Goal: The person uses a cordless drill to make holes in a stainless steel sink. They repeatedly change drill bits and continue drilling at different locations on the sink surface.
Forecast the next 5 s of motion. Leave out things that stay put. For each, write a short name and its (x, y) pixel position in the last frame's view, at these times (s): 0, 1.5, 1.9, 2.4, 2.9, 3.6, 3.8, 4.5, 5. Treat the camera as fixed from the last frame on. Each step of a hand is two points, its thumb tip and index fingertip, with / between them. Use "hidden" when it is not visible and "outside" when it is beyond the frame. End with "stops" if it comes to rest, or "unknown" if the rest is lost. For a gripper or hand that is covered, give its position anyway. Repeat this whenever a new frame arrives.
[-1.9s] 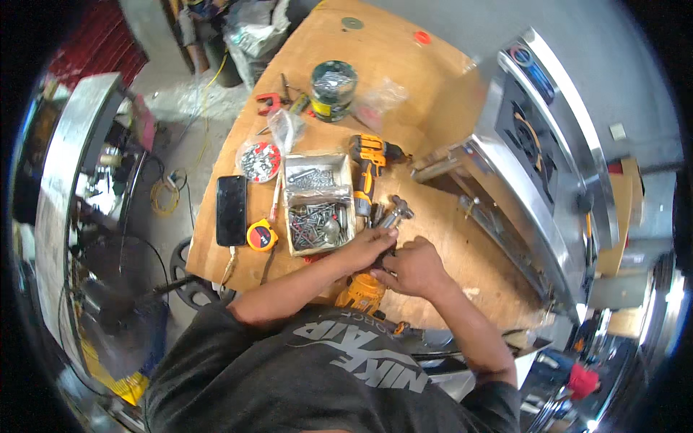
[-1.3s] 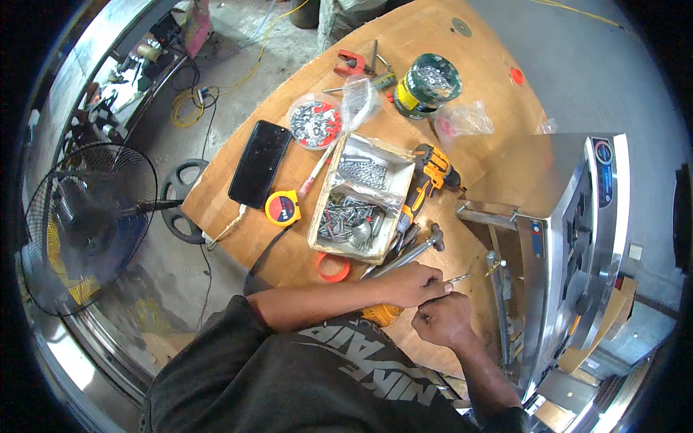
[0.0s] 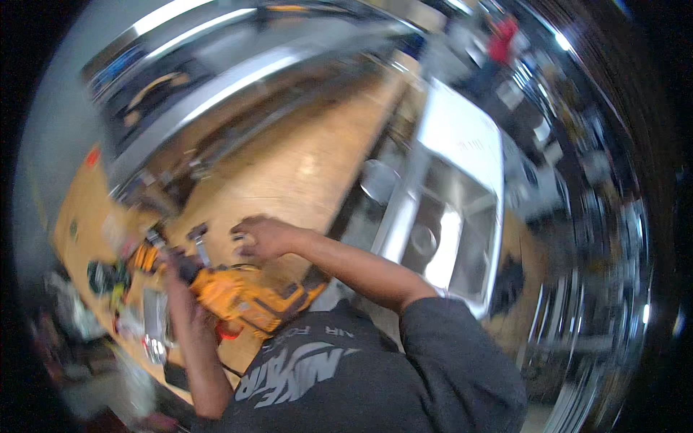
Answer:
large orange corded drill: (233, 294) (488, 247) (484, 253) (486, 252) (478, 253) (474, 245) (473, 247) (472, 243) (492, 255)
left hand: (163, 252)/(184, 252) (413, 283)/(407, 275) (383, 197)/(378, 193) (356, 191)/(355, 185) (367, 181)/(363, 175) (520, 226)/(527, 236) (517, 218)/(524, 228) (513, 215)/(517, 223) (489, 245)/(485, 246)
right hand: (247, 260)/(238, 235) (495, 269)/(491, 269) (494, 278)/(489, 275) (513, 278)/(509, 262) (489, 276)/(490, 264) (485, 269)/(480, 265) (494, 260)/(486, 261) (500, 252)/(493, 254) (504, 272)/(499, 264)

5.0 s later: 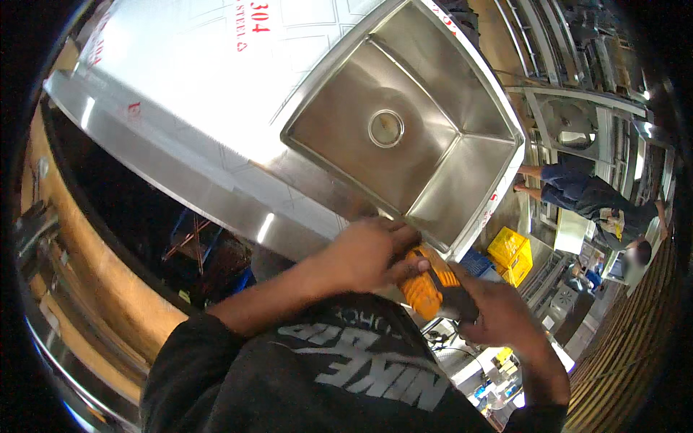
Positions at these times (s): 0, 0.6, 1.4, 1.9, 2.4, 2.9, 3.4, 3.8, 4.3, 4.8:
large orange corded drill: (435, 287) (482, 289) outside (337, 417) (343, 418) (350, 424) outside stops
black T-shaped chuck key: (278, 394) (278, 394) (278, 394) (278, 394) (278, 394) (278, 394) (295, 417) outside outside outside
steel twist drill bit: (360, 230) (374, 237) outside (298, 432) outside outside outside stops
left hand: (418, 275)/(411, 245) (493, 326)/(491, 277) outside (310, 415)/(304, 403) outside (337, 431)/(325, 424) outside outside outside outside
right hand: (464, 329)/(456, 265) (508, 327)/(501, 264) (386, 432)/(321, 387) (378, 411)/(327, 422) (350, 411)/(349, 400) (297, 385)/(284, 381) (297, 422)/(295, 416) outside stops

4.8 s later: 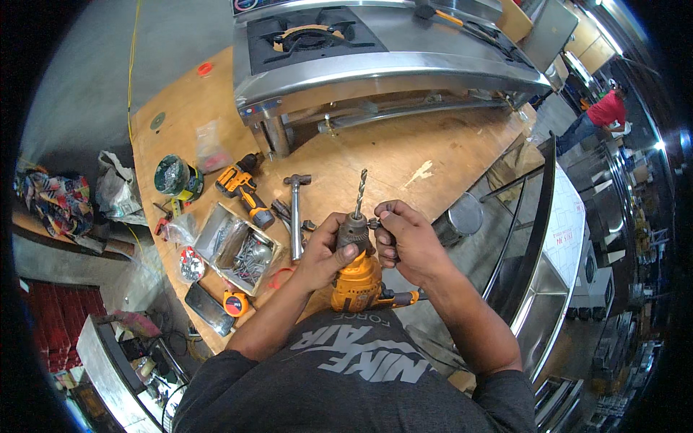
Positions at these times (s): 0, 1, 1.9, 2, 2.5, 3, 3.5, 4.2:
large orange corded drill: (357, 279) (364, 285) (353, 266) (352, 266) (354, 268) (351, 270) (348, 260) (345, 266)
black T-shaped chuck key: (375, 223) (388, 226) (366, 193) (355, 197) (353, 204) (352, 210) (354, 206) (356, 200)
steel twist drill bit: (361, 192) (385, 194) (339, 182) (334, 185) (337, 192) (334, 189) (335, 188) (293, 153)
left hand: (355, 248)/(357, 224) (374, 238)/(373, 219) (350, 205)/(353, 209) (348, 206)/(346, 210) (346, 206)/(347, 214) (344, 211)/(340, 214) (337, 196)/(333, 201) (335, 215)/(318, 210)
right hand: (381, 213)/(377, 214) (389, 210)/(380, 215) (366, 201)/(364, 198) (356, 202)/(353, 196) (363, 210)/(356, 211) (356, 214)/(356, 208) (357, 209)/(349, 203) (345, 237)/(350, 227)

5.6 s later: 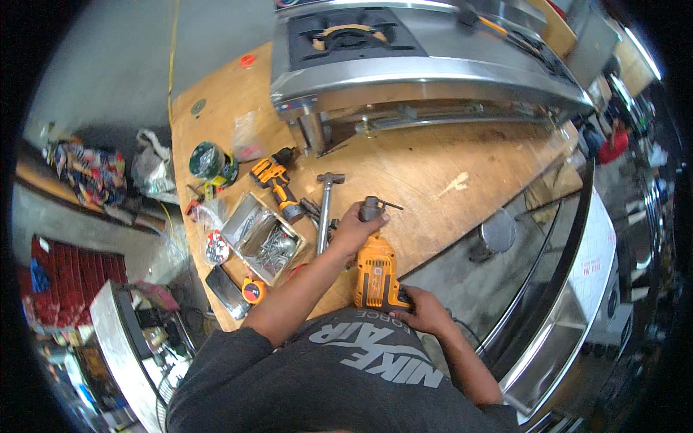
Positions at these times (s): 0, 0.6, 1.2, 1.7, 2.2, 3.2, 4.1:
large orange corded drill: (376, 271) (347, 281) (361, 279) (351, 280) stops
metal hole saw bit: (309, 207) (307, 199) (349, 231) (339, 231) (332, 235) (340, 225) (343, 221)
left hand: (388, 219)/(377, 212) (363, 280)/(345, 234) (374, 281)/(358, 251) (350, 279)/(357, 243) (334, 249)/(356, 229) (348, 246)/(369, 224) (355, 244)/(360, 226)
right hand: (392, 314)/(398, 290) (317, 209)/(318, 193) (370, 247)/(372, 224) (358, 250)/(356, 229) (350, 253)/(344, 231) (366, 236)/(366, 213) (370, 232)/(370, 210)

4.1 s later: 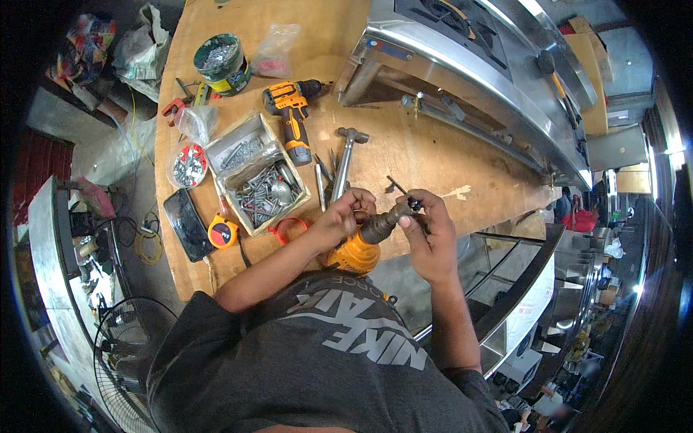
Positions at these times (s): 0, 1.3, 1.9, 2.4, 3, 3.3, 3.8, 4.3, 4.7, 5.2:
black T-shaped chuck key: (395, 185) (395, 185) (385, 178) (381, 189) (373, 210) (375, 213) (378, 218) (381, 219) (383, 216) hidden
metal hole saw bit: (406, 208) (399, 202) (384, 177) (377, 178) (379, 180) (379, 180) (387, 186) (392, 185) stops
left hand: (369, 220)/(376, 200) (368, 229)/(385, 195) (370, 199)/(375, 195) (367, 199)/(372, 197) (365, 200)/(370, 196) (368, 199)/(370, 196) (375, 204)/(379, 201) (378, 204)/(381, 204) (380, 205)/(380, 205) (382, 210)/(380, 209)
right hand: (403, 219)/(410, 196) (397, 215)/(402, 191) (381, 186)/(391, 178) (376, 243)/(378, 233) (382, 238)/(380, 230) (372, 228)/(367, 222) (377, 247)/(386, 239) (377, 248)/(389, 242) (381, 242)/(396, 240) (383, 237)/(393, 238)

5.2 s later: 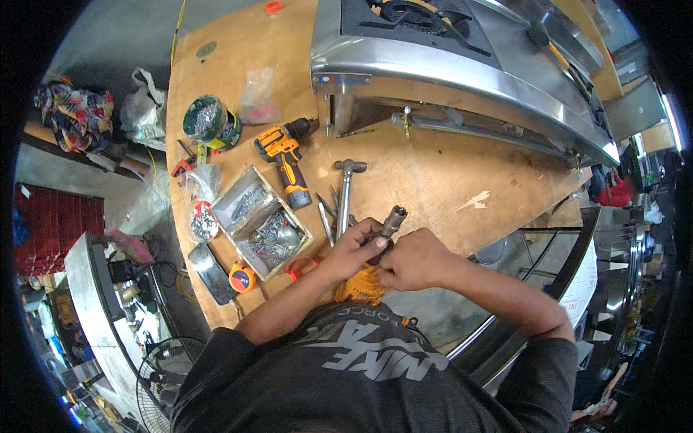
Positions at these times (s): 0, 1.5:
left hand: (385, 243)/(385, 240) (392, 230)/(392, 232)

